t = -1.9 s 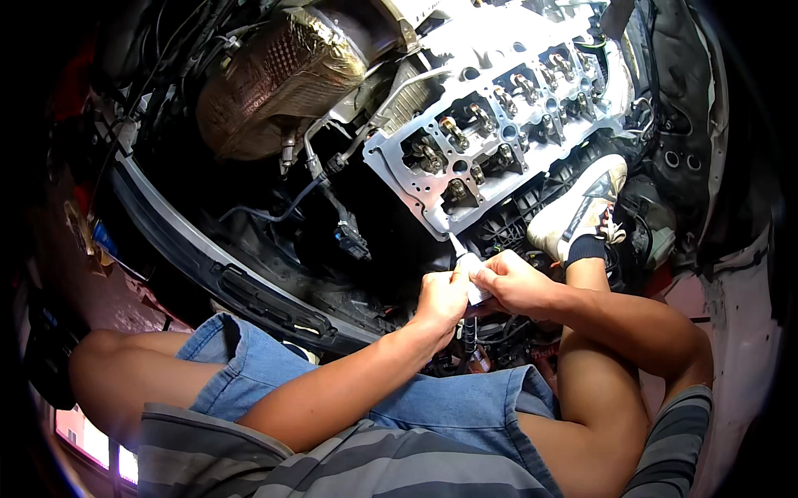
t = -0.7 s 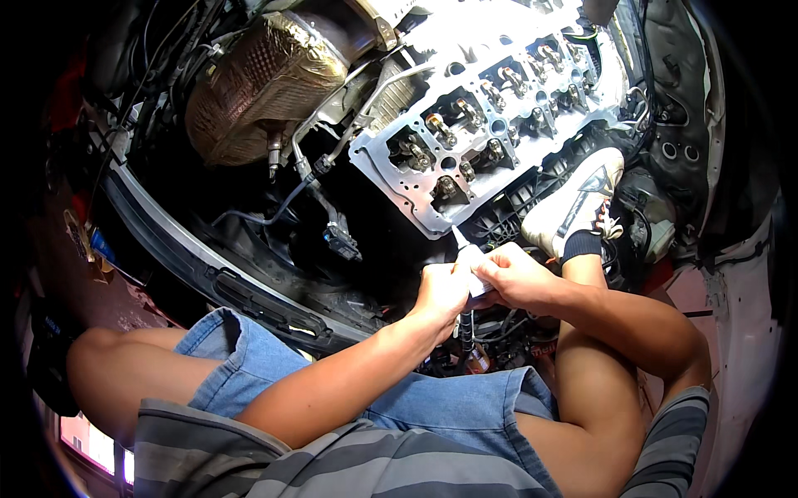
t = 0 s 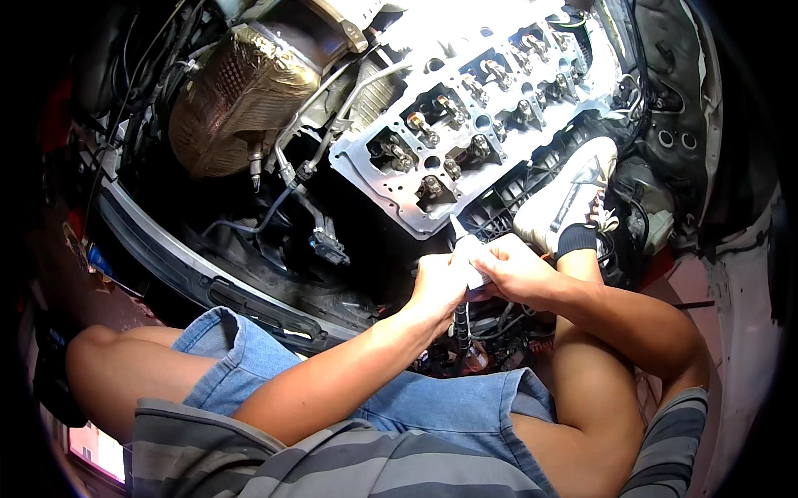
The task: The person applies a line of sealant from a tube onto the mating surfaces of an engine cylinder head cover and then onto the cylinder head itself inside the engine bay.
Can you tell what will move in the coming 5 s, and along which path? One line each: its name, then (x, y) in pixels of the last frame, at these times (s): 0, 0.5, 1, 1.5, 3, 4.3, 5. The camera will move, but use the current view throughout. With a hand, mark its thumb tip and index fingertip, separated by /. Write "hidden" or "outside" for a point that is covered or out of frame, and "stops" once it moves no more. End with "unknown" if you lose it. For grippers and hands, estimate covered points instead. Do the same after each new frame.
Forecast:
sealant tube with white nozzle: (471, 258) (477, 251) (483, 246) (491, 239) (511, 216) (585, 182) (569, 143)
left hand: (467, 240)/(477, 268) (473, 240)/(485, 261) (478, 233)/(491, 256) (487, 226)/(499, 250) (516, 210)/(517, 227) (589, 179)/(578, 198) (557, 119)/(557, 128)
right hand: (467, 255)/(460, 274) (474, 249)/(465, 266) (480, 241)/(474, 263) (491, 235)/(483, 257) (514, 216)/(509, 242) (588, 190)/(578, 211) (592, 182)/(608, 162)

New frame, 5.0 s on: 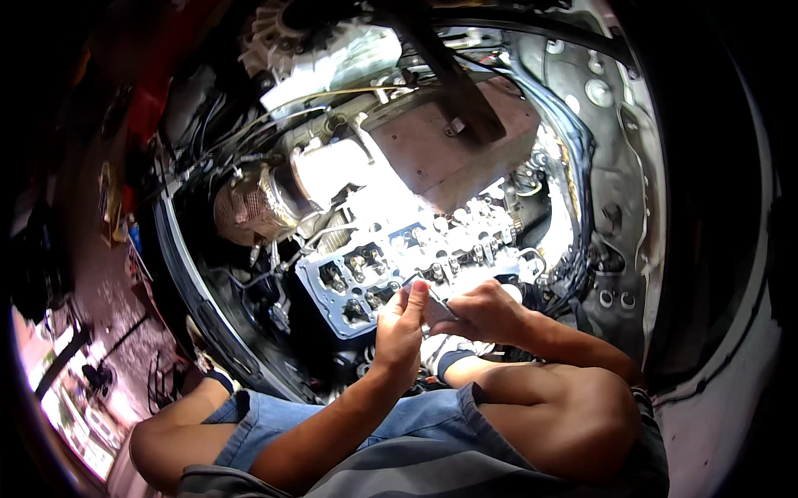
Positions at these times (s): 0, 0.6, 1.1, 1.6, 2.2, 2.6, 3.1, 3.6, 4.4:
sealant tube with white nozzle: (428, 303) (403, 284) (378, 301) (375, 299) (393, 298) (385, 291) (364, 307) (365, 306) (378, 318)
left hand: (416, 286)/(428, 290) (419, 319)/(411, 315) (392, 332)/(404, 329) (388, 321)/(401, 320) (400, 326)/(416, 327) (385, 310)/(400, 315) (365, 306)/(378, 306) (384, 314)/(391, 305) (362, 316)/(392, 308)
right hand: (436, 331)/(464, 319) (425, 318)/(417, 314) (398, 331)/(396, 333) (396, 326)/(396, 331) (407, 328)/(408, 330) (402, 322)/(408, 318) (401, 322)/(415, 315) (402, 314)/(403, 305) (405, 317)/(411, 309)

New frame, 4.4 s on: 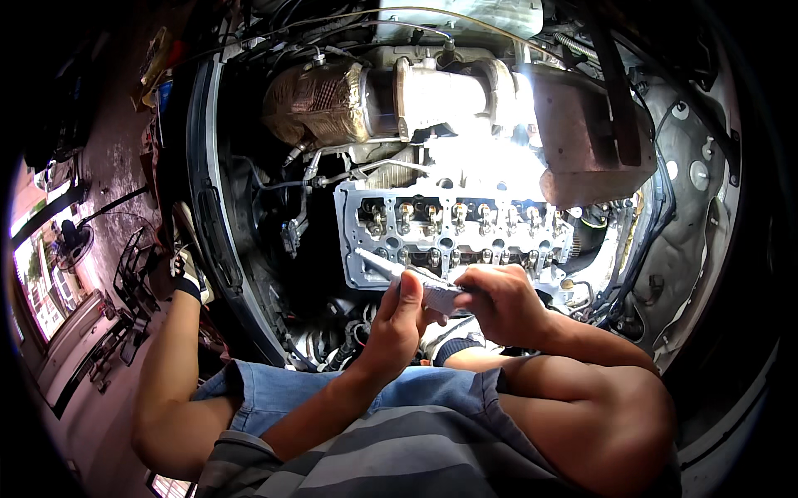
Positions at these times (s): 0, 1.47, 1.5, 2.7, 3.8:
sealant tube with white nozzle: (421, 285) (439, 293) (439, 294) (551, 274) (549, 296)
left hand: (406, 276)/(439, 281) (440, 294)/(450, 281) (442, 295)/(450, 282) (481, 235)/(490, 230) (462, 244)/(458, 215)
right hand: (454, 297)/(463, 291) (451, 328)/(441, 267) (451, 327)/(441, 268) (556, 295)/(534, 298) (559, 311)/(532, 306)

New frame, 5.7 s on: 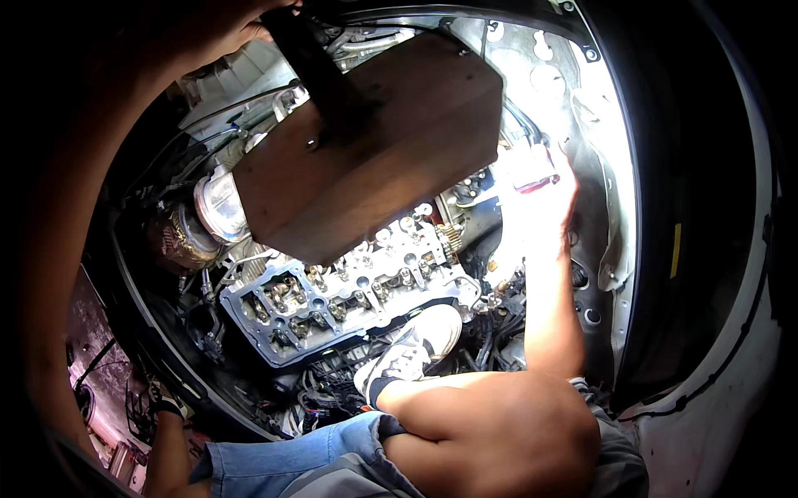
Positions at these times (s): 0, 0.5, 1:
sealant tube with white nozzle: (530, 182) (525, 201) (506, 186)
work lamp with brown metal housing and arm: (368, 147) (322, 91) (320, 119)
left hand: (260, 25)/(299, 1) (226, 2)/outside (242, 16)/outside
right hand: (557, 143)/(549, 165) (549, 163)/(537, 175) (536, 154)/(511, 152)

